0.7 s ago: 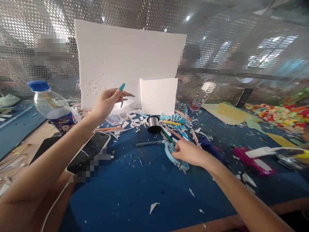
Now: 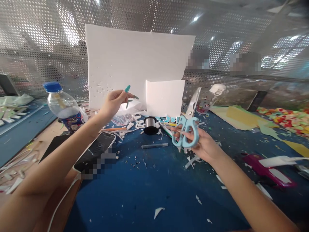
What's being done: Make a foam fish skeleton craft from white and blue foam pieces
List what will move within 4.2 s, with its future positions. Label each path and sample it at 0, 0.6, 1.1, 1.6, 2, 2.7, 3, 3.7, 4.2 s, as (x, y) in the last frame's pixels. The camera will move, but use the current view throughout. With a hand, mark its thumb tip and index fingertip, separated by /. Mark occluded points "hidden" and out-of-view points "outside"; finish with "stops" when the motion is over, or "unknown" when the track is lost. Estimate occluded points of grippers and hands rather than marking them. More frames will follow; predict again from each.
light blue scissors: (188, 125) (154, 151) (146, 138) (147, 138) (171, 129) (169, 134) (172, 139) stops
thin piece of silver wire: hidden hidden hidden (130, 106) (150, 121) (152, 124) (148, 127) (142, 142) (142, 147)
left hand: (128, 90)/(126, 102) (126, 89)/(125, 101) (125, 88)/(124, 101) (124, 87)/(123, 99) (146, 123)/(144, 130) (151, 125)/(149, 132) (150, 131)/(150, 138) (137, 147)/(137, 149) (136, 155)/(133, 160)
right hand: (182, 131)/(179, 129) (159, 137)/(151, 161) (147, 127)/(144, 145) (144, 129)/(146, 146) (165, 130)/(173, 137) (168, 130)/(170, 128) (150, 131)/(152, 142) (146, 144)/(148, 153) (146, 142)/(149, 151)

